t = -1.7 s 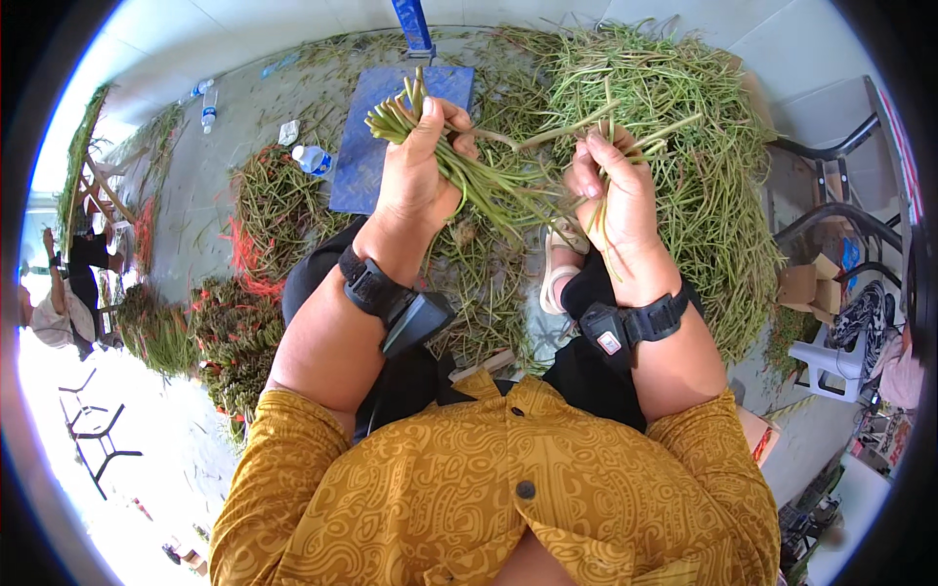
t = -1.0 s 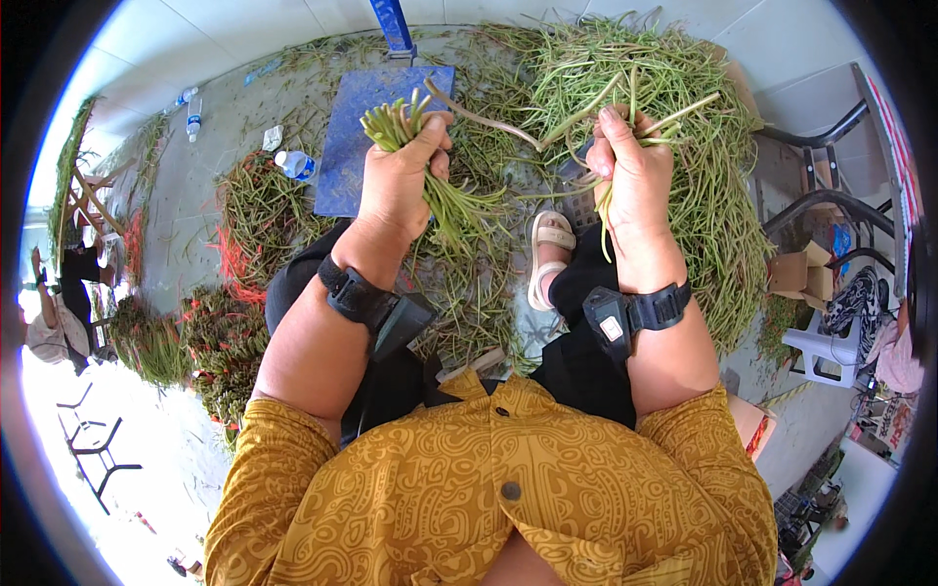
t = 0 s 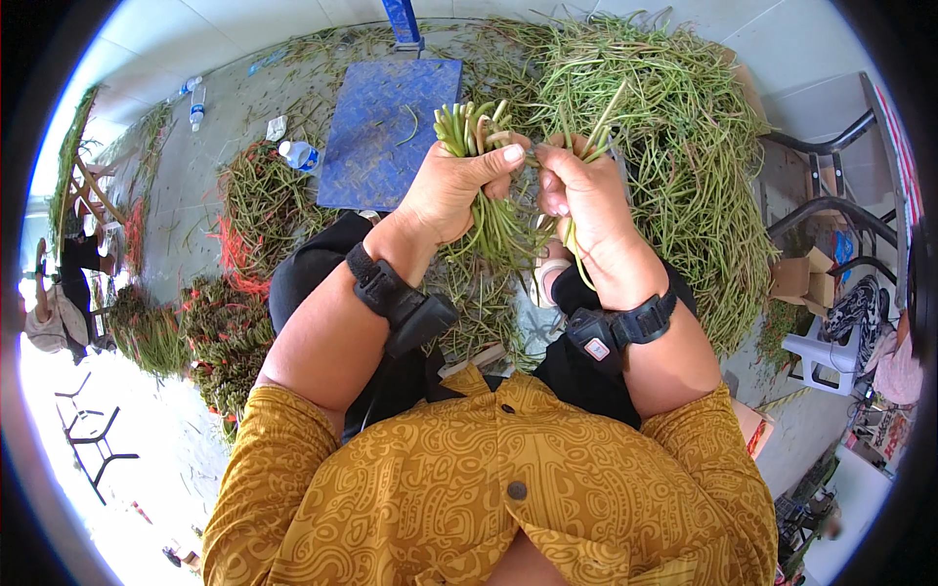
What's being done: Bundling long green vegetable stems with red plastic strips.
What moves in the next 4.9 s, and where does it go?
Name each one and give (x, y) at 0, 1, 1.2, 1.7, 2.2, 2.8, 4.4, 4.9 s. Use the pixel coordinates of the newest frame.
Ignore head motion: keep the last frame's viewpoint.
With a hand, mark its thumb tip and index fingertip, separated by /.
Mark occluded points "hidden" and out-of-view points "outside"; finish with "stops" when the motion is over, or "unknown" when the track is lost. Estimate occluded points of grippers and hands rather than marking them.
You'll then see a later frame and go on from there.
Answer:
thick bundle of green stems: (481, 168) (449, 159) (472, 167) (482, 167) (386, 133) (474, 167) (405, 146) (478, 167)
small handful of green stems: (582, 164) (578, 173) (568, 160) (549, 166) (562, 164) (533, 195) (572, 170) (542, 166)
left hand: (517, 147)/(520, 143) (481, 132)/(478, 132) (509, 139)/(507, 140) (512, 138)/(519, 139) (358, 78)/(371, 88) (508, 138)/(512, 139) (419, 88)/(420, 97) (523, 144)/(519, 138)
right hand: (544, 149)/(548, 156) (565, 161)/(552, 155) (550, 152)/(538, 149) (522, 154)/(509, 154) (541, 150)/(527, 153) (498, 190)/(492, 202) (541, 149)/(528, 140) (516, 173)/(524, 130)

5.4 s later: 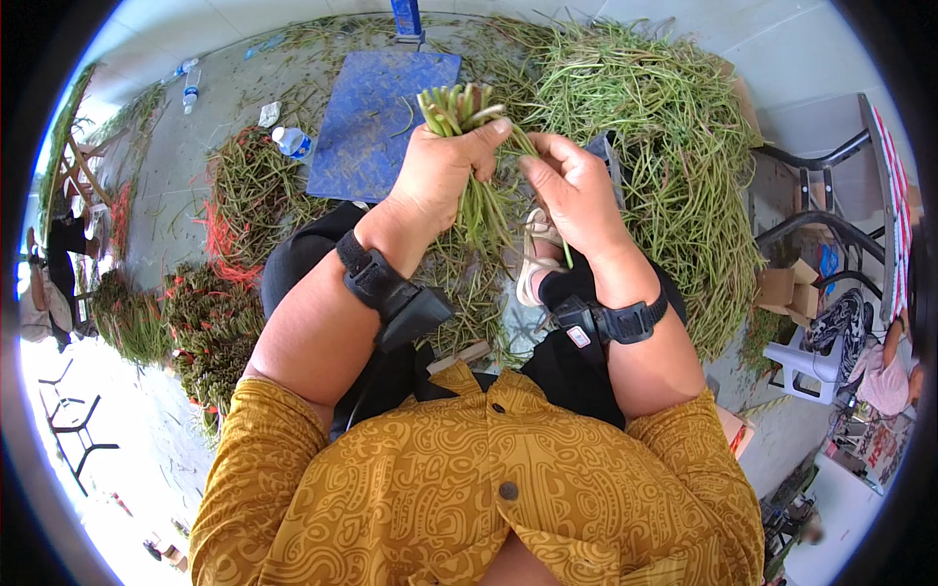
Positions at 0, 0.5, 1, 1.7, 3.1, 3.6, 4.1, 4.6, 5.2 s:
thick bundle of green stems: (472, 155) (487, 162) (477, 156) (485, 193) (409, 222) (401, 217) (408, 216) (415, 216) (421, 216)
small handful of green stems: (542, 176) (539, 190) (528, 169) (603, 161) hidden hidden hidden hidden hidden
few pale green and brown stems: hidden hidden hidden hidden hidden (712, 309) (757, 299) (821, 329) (796, 340)
left hand: (506, 126)/(503, 126) (522, 132)/(528, 122) (492, 112)/(501, 121) (519, 160)/(519, 160) (425, 160)/(418, 168) (415, 170)/(412, 173) (425, 167)/(421, 171) (433, 167)/(431, 173) (443, 170)/(438, 176)
right hand: (521, 164)/(519, 146) (531, 153)/(527, 169) (526, 161)/(528, 166) (629, 151)/(643, 143) (731, 326)/(731, 320) (702, 312)/(705, 316) (756, 333)/(759, 325) (829, 368)/(838, 354) (825, 355)/(829, 344)

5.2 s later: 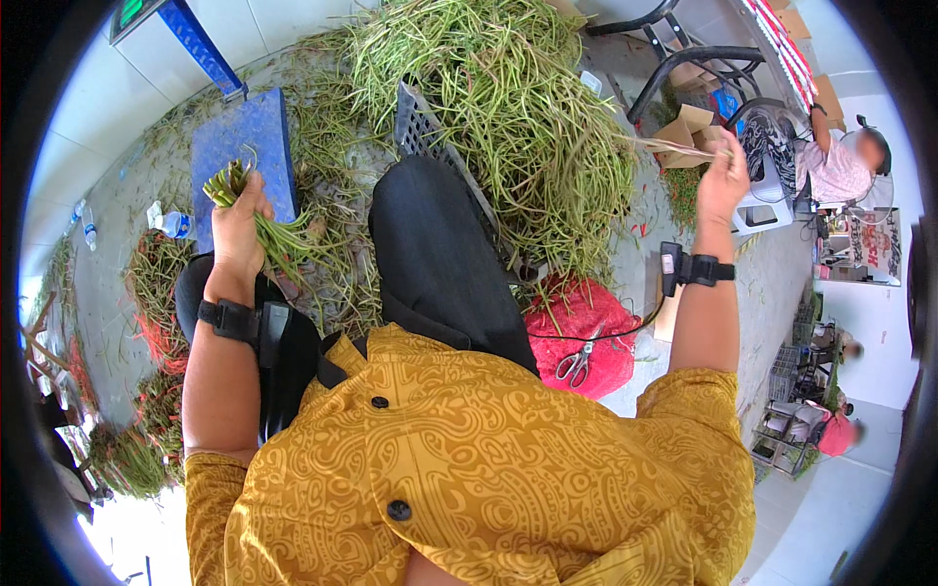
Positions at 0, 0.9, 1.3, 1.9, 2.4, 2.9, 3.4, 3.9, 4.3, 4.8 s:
few pale green and brown stems: (683, 148) (670, 95) (576, 132) (686, 121) (580, 158) (608, 158) (660, 163) (632, 188) (551, 214) (515, 196)
right hand: (724, 144)/(723, 133) (677, 78)/(673, 70) (563, 131)/(576, 137) (676, 105)/(676, 108) (565, 150)/(581, 161) (605, 150)/(612, 150) (680, 116)/(676, 120) (622, 191)/(628, 194) (543, 216)/(550, 211) (514, 200)/(521, 197)

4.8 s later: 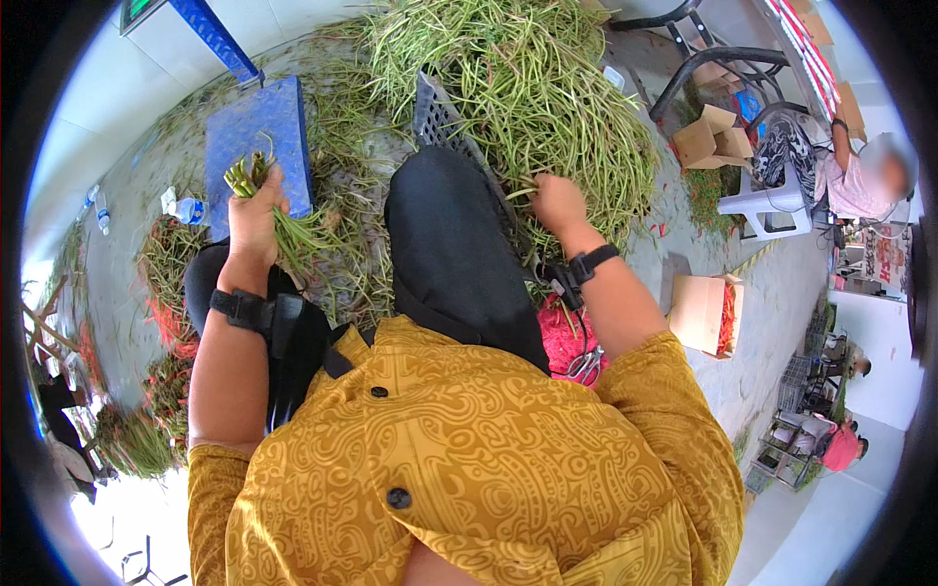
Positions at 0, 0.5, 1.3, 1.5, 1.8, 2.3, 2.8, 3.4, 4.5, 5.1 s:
thick bundle of green stems: (273, 211) (271, 208) (232, 183) (178, 161) (247, 145) (277, 142) (277, 135) (284, 138) (294, 138) (283, 150)
few pale green and brown stems: (532, 190) (642, 106) (646, 64) outside (327, 68) (327, 94) (310, 129) (325, 89) hidden hidden
left hand: (278, 169)/(278, 172) (277, 169)/(277, 179) (238, 137)/(239, 143) (195, 104)/(200, 110) (260, 107)/(261, 112) (286, 106)/(291, 110) (277, 100)/(289, 97) (298, 109)/(301, 117) (304, 115)/(308, 104) (290, 122)/(295, 108)
right hand: (531, 194)/(538, 191) (628, 102)/(640, 102) outside outside (331, 91)/(309, 68) (328, 105)/(318, 90) (319, 131)/(297, 117) (327, 91)/(316, 82) (318, 122)/(308, 98) (302, 126)/(297, 97)

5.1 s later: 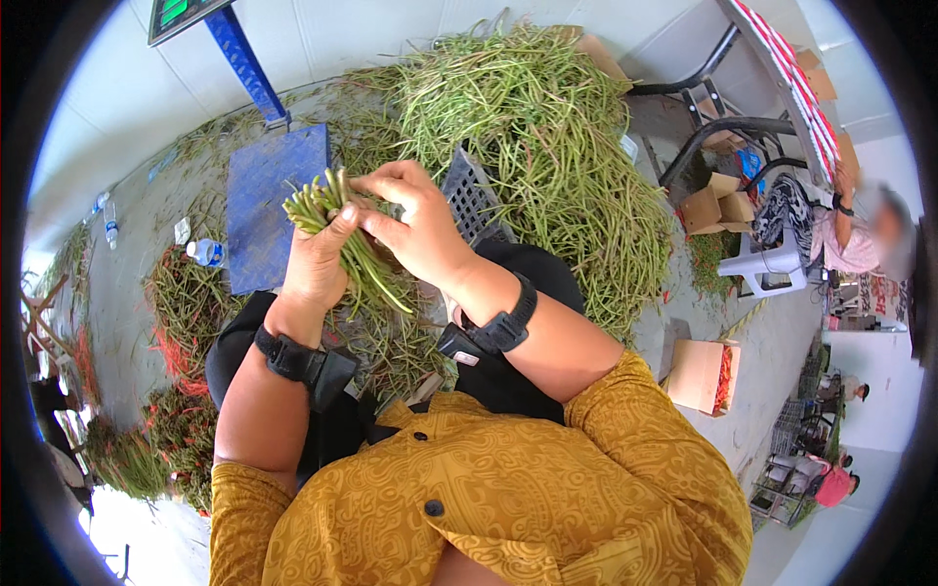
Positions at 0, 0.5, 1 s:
thick bundle of green stems: (342, 234) (289, 231) (249, 234)
left hand: (350, 206)/(353, 187) (256, 185)/(275, 184) (212, 189)/(226, 188)
right hand: (364, 212)/(359, 179) (345, 282)/(329, 236) (559, 185)/(553, 179)

